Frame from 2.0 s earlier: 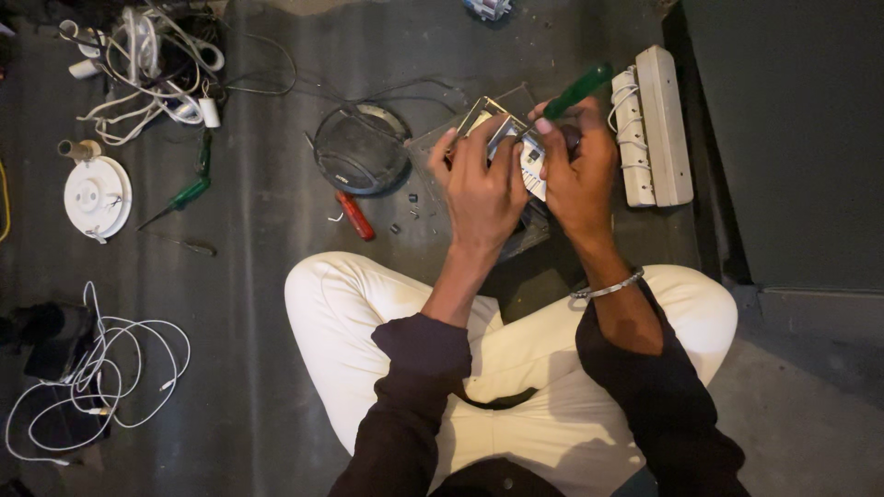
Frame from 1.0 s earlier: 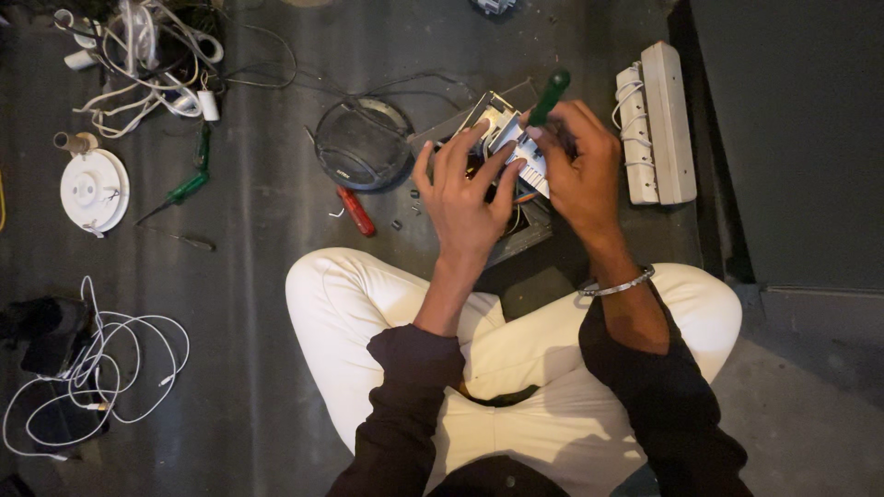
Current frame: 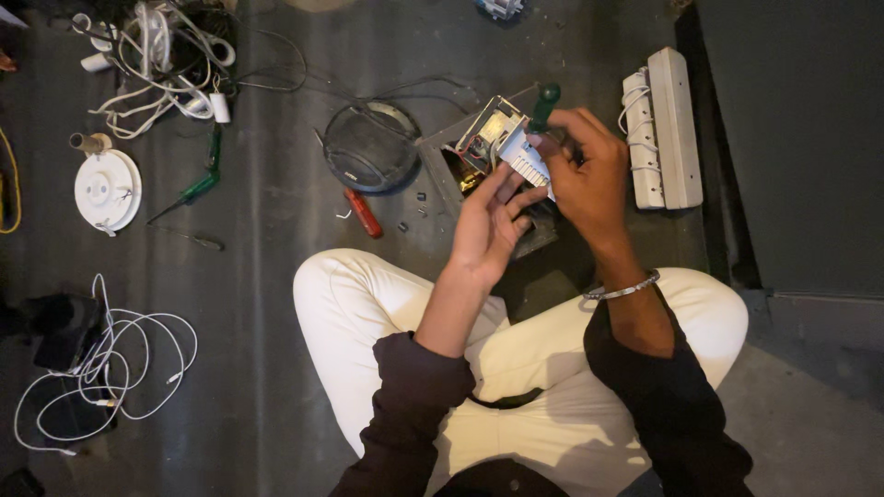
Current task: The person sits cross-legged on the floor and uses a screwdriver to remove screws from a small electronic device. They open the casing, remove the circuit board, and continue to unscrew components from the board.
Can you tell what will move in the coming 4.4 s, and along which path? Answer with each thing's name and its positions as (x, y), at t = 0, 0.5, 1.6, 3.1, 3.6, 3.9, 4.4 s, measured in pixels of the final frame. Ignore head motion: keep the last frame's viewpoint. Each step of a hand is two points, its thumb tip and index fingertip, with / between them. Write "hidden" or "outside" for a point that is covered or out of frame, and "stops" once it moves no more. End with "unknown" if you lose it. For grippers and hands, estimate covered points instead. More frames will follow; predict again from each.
green-handled screwdriver: (543, 110) (543, 112) (510, 115) (521, 122) stops
left hand: (502, 167)/(520, 162) (511, 172)/(520, 164) (519, 172)/(524, 162) stops
right hand: (534, 137)/(538, 121) (536, 136)/(538, 119) (503, 130)/(498, 82) (508, 143)/(518, 96) (517, 148)/(529, 94) (512, 134)/(516, 98) (525, 132)/(523, 91)

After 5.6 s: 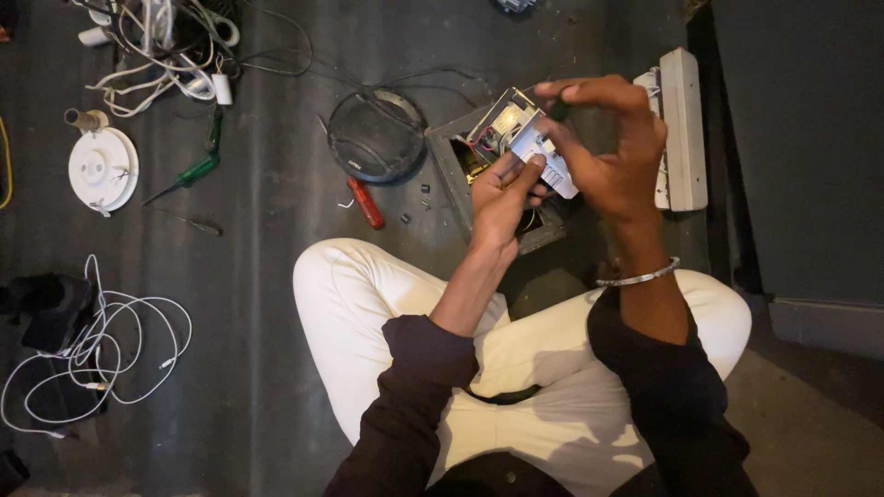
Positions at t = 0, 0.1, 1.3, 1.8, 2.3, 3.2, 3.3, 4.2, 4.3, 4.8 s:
right hand: (534, 116)/(573, 82) (544, 114)/(575, 87) (530, 139)/(565, 88) (536, 132)/(579, 82) (534, 123)/(549, 91) (536, 119)/(563, 81) (551, 123)/(572, 84) (549, 127)/(555, 89) (541, 137)/(561, 97) (537, 124)/(557, 77)

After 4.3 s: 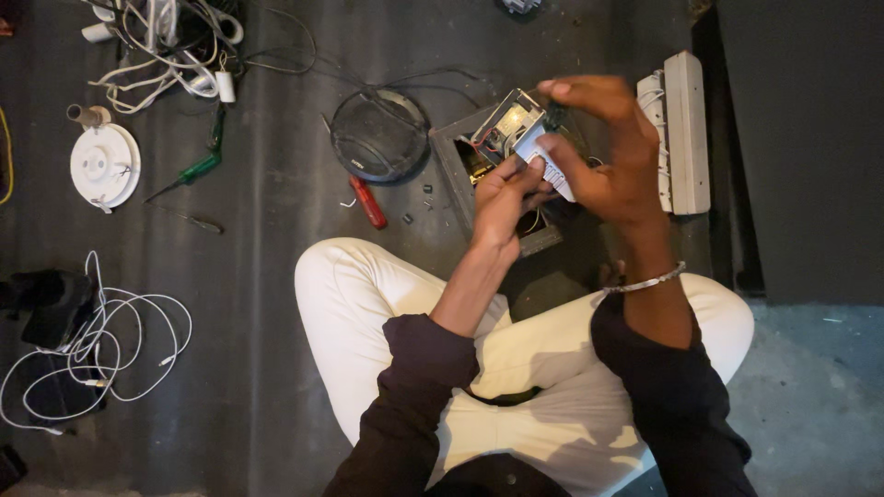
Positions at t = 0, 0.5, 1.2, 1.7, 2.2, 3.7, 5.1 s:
green-handled screwdriver: (555, 115) (559, 112) (556, 122) (574, 125) (557, 118) (570, 117) (544, 116)
right hand: (548, 138)/(568, 99) (544, 126)/(565, 79) (547, 146)/(563, 112) (550, 130)/(602, 115) (578, 119)/(561, 96) (558, 125)/(580, 93) (559, 140)/(555, 108)

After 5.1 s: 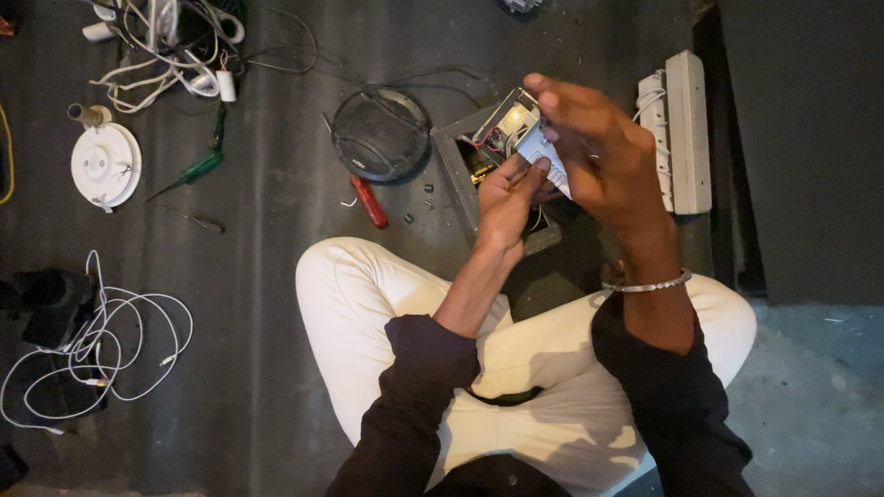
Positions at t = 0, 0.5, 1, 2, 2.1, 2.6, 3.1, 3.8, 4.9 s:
green-handled screwdriver: (544, 119) (554, 125) (567, 125) (562, 118) (565, 119) (563, 113) (560, 115) stops
right hand: (559, 142)/(554, 110) (538, 160)/(556, 123) (550, 137)/(575, 108) (555, 137)/(576, 115) (560, 137)/(578, 114) (560, 126)/(573, 95) (554, 127)/(564, 93) (563, 128)/(562, 93) (568, 137)/(565, 102)

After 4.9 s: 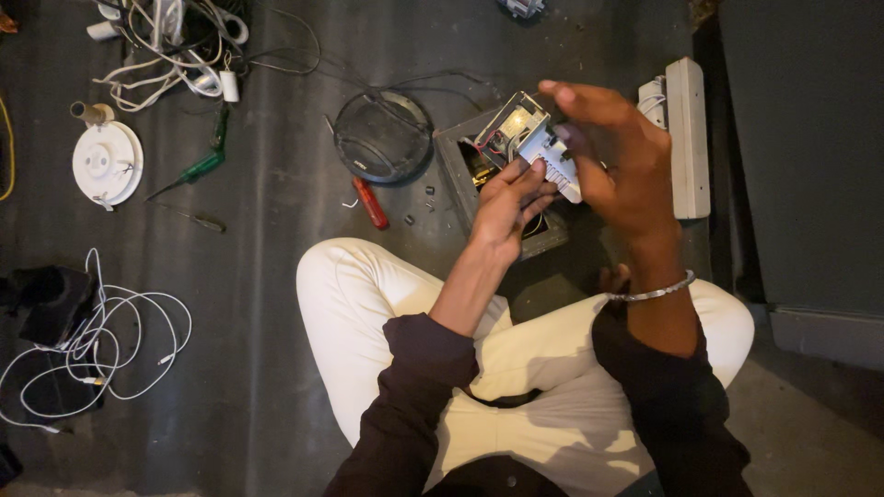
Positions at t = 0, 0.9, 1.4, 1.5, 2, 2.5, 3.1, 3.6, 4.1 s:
green-handled screwdriver: (557, 116) (558, 125) (571, 126) (566, 119) (558, 122) (572, 125) (561, 123) (553, 126) (556, 128)
right hand: (571, 138)/(568, 103) (569, 138)/(572, 111) (552, 138)/(579, 106) (560, 129)/(577, 98) (555, 138)/(575, 105) (557, 134)/(581, 102) (565, 138)/(575, 115) (556, 128)/(560, 106) (551, 139)/(564, 113)

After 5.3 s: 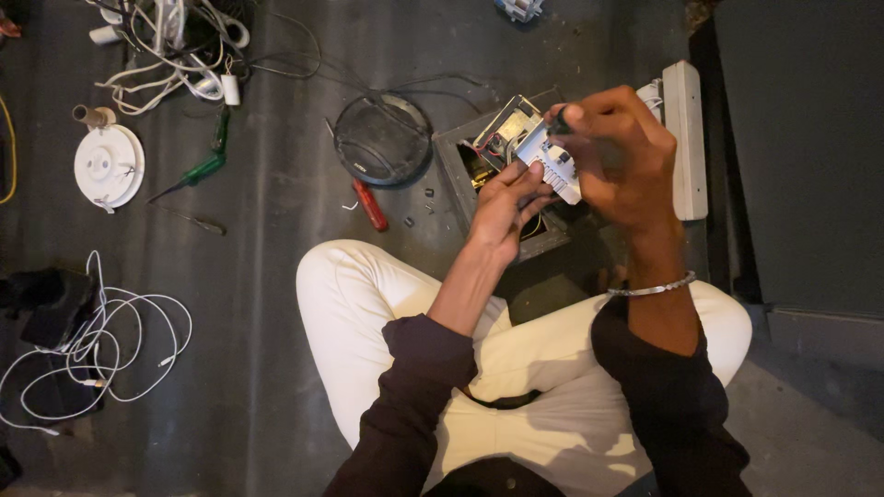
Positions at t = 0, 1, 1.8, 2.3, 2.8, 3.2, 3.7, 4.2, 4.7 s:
green-handled screwdriver: (558, 126) (588, 115) (578, 119) (581, 115) (567, 120) (561, 126) (564, 127) (569, 128) hidden
circuit board assembly with white panel and metal frame: (535, 148) (539, 147) (536, 144) (535, 153) (527, 139) (526, 138) (525, 137) (526, 138) (515, 134)
left hand: (538, 168)/(544, 162) (546, 171)/(555, 176) (545, 171)/(548, 173) (535, 169)/(535, 164) (541, 164)/(541, 169) stops
right hand: (557, 138)/(571, 108) (591, 120)/(594, 85) (578, 125)/(583, 93) (579, 121)/(600, 89) (566, 127)/(576, 95) (555, 138)/(571, 104) (545, 132)/(569, 113) (554, 131)/(574, 112) (539, 152)/(520, 133)

